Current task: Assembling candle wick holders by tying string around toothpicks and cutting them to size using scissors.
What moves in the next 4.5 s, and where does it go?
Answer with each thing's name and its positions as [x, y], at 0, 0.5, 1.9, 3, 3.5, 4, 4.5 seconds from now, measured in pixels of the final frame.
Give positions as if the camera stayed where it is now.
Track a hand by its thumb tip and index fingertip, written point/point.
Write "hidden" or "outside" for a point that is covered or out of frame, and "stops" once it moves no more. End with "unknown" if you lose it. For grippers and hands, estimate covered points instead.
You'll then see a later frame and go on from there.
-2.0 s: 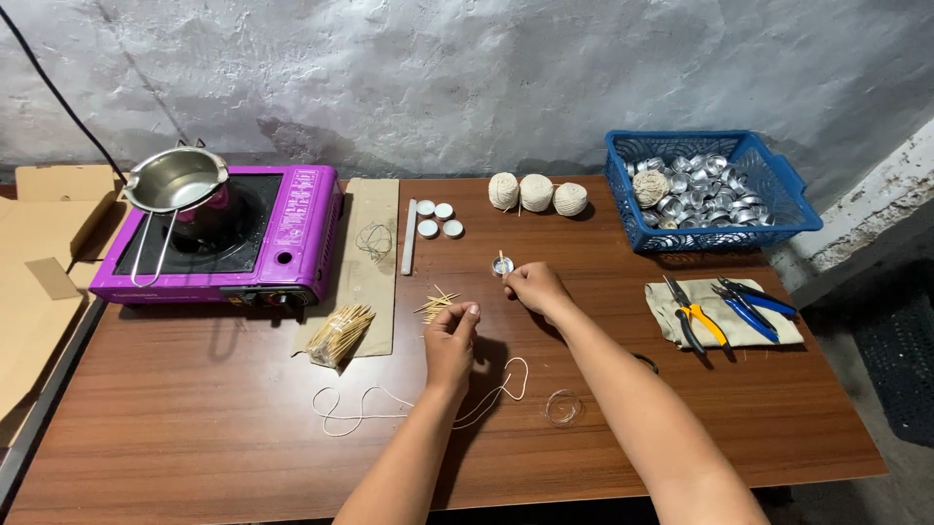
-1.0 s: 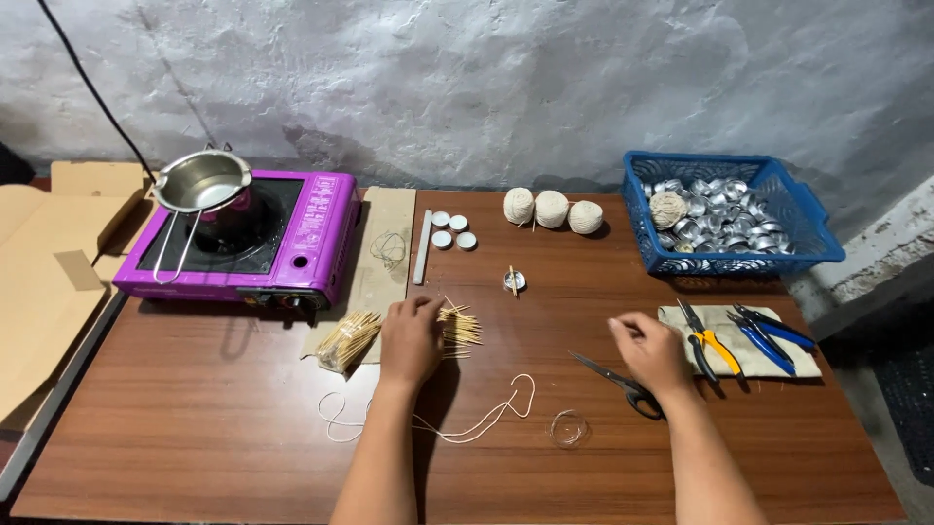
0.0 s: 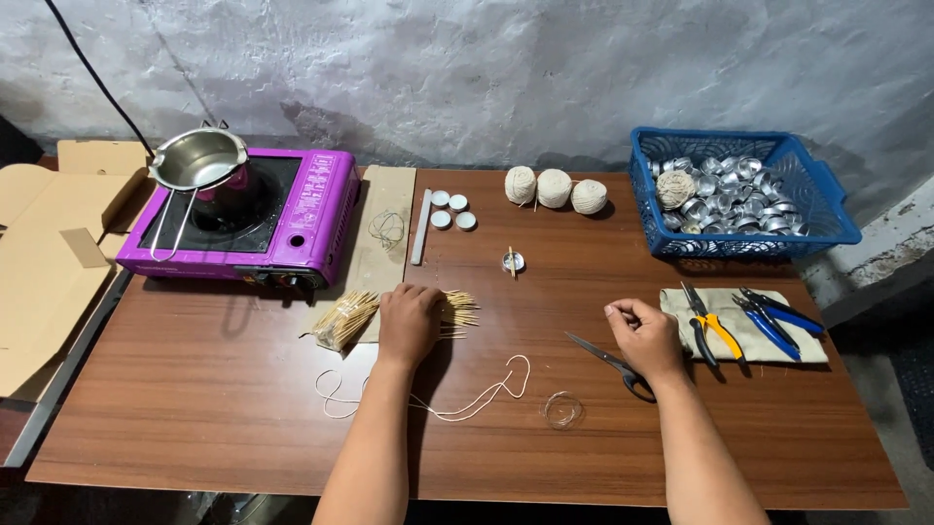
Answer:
length of white wick string: [429, 408] [429, 408] [423, 381] [433, 372] stops
pair of toothpicks: hidden [484, 295] [521, 330] [532, 333] stops
left hand: [440, 303]/[442, 301] [482, 308]/[486, 303] [519, 325]/[520, 320] [530, 340]/[534, 333] [531, 344]/[534, 339] [531, 343]/[534, 337] [527, 338]/[525, 329]
right hand: [608, 310]/[609, 309] [606, 313]/[604, 310] [526, 338]/[517, 332] [546, 320]/[543, 318] [548, 321]/[544, 321] [540, 326]/[534, 328] [540, 331]/[531, 317]

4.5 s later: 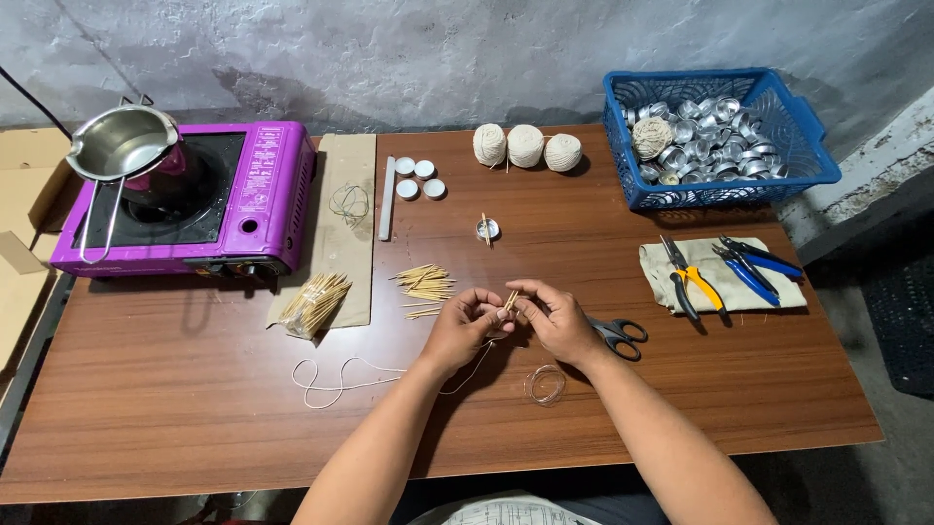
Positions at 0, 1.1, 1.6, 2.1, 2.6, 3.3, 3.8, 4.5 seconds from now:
left hand: [505, 310]/[502, 300] [512, 316]/[514, 311] [507, 311]/[511, 309] [507, 311]/[511, 311] [514, 318]/[519, 310] [505, 312]/[508, 308] [504, 310]/[508, 305] [510, 318]/[515, 317]
right hand: [516, 303]/[507, 289] [512, 300]/[508, 304] [514, 304]/[507, 299] [514, 302]/[506, 292] [514, 302]/[508, 304] [512, 299]/[514, 299] [517, 305]/[515, 298] [513, 309]/[506, 311]

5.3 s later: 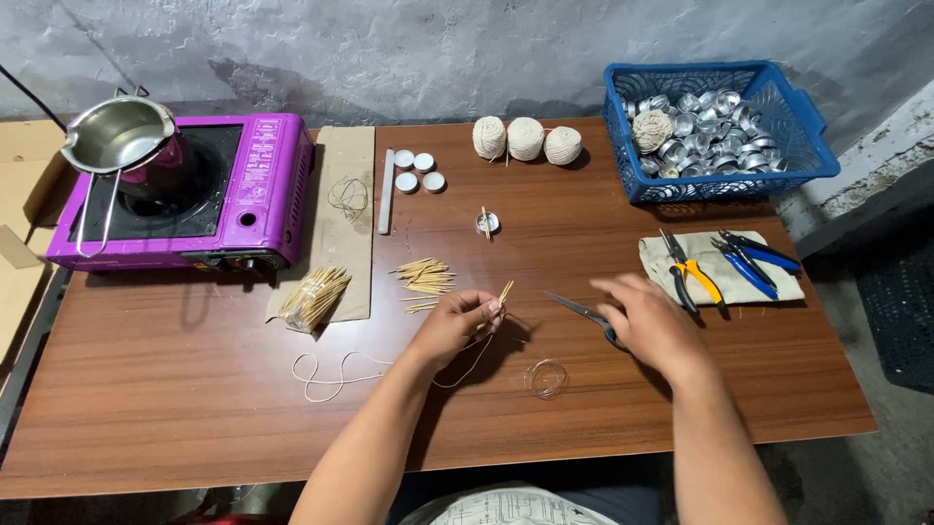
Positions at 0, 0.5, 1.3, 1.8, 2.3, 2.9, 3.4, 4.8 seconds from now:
black-handled scissors: [593, 315] [609, 320] [546, 380] [541, 372] [534, 367] [619, 309] stops
length of white wick string: [385, 365] [438, 384] [444, 384] [443, 384] [440, 384] [439, 382] [437, 383] [389, 363]
pair of toothpicks: [504, 295] [489, 293] [482, 290] [488, 298] [491, 301] [484, 289] [495, 292] [524, 316]
coil of thin wire: [546, 378] [546, 378] [546, 378] [546, 378] [546, 378] [546, 378] [546, 378] [550, 351]
left hand: [500, 304]/[503, 310] [484, 301]/[481, 312] [473, 304]/[470, 313] [480, 309]/[481, 318] [483, 312]/[487, 320] [483, 296]/[481, 305] [491, 299]/[489, 308] [519, 323]/[515, 333]
right hand: [603, 313]/[595, 288] [619, 341]/[611, 312] [539, 422]/[501, 392] [548, 398]/[503, 393] [532, 380]/[500, 381] [612, 344]/[618, 316] [635, 334]/[630, 318] [556, 313]/[554, 314]

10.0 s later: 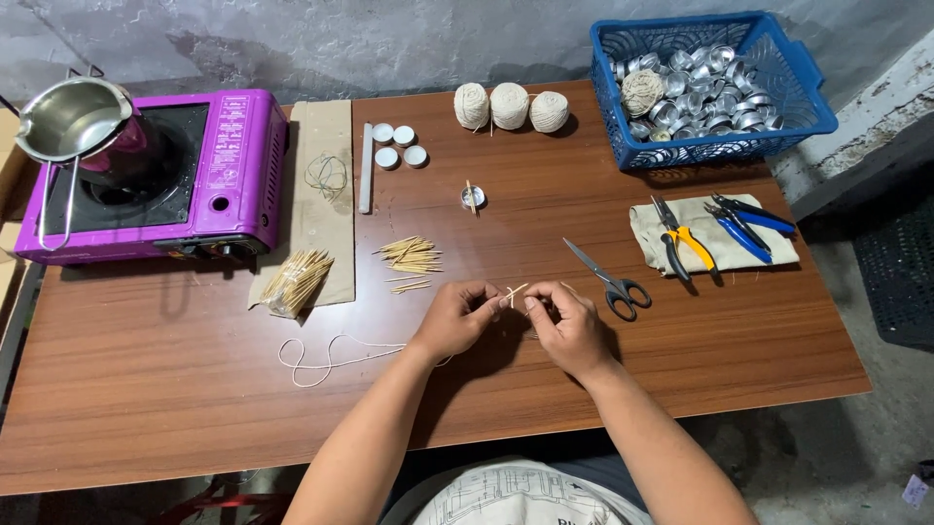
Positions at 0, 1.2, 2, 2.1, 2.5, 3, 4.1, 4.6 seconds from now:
right hand: [529, 298]/[526, 297] [534, 292]/[524, 287] [529, 300]/[525, 313] [536, 299]/[529, 312] [535, 303]/[536, 321] [524, 307]/[526, 325] [540, 295]/[538, 319] [544, 292]/[539, 305]

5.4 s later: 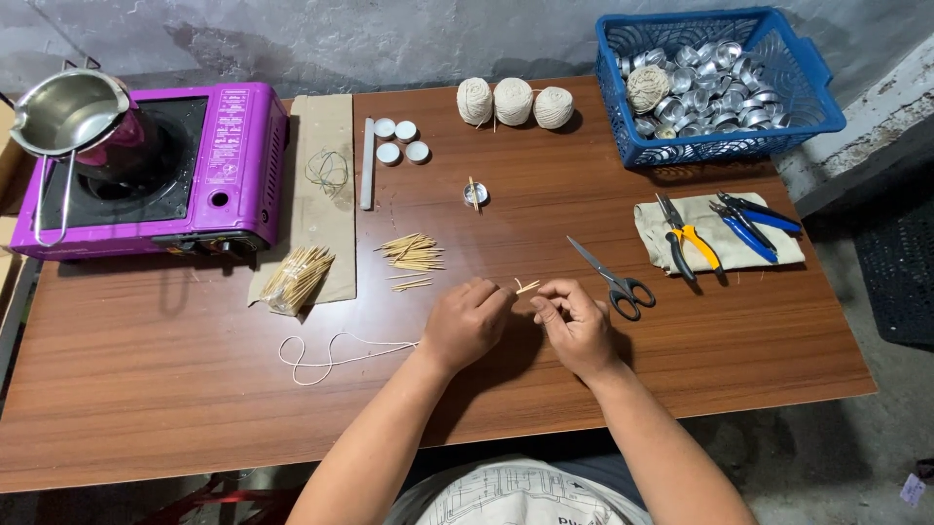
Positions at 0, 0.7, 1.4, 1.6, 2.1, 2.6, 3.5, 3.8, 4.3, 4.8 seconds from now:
pair of toothpicks: [525, 287] [527, 290] [531, 292] [532, 292] [533, 295] [532, 294] [535, 298] [535, 301] [534, 307] [533, 313]
left hand: [505, 300]/[507, 299] [507, 300]/[506, 303] [510, 300]/[510, 303] [509, 302]/[511, 304] [510, 304]/[512, 305] [510, 305]/[513, 306] [515, 309]/[519, 307] [520, 308]/[522, 304] [520, 312]/[517, 319] [527, 316]/[523, 318]
right hand: [535, 294]/[538, 292] [535, 299]/[530, 309] [531, 306]/[533, 313] [532, 308]/[535, 314] [531, 307]/[538, 310] [531, 303]/[534, 281] [534, 303]/[528, 304] [537, 305]/[533, 310] [536, 314]/[533, 317] [532, 320]/[533, 325]

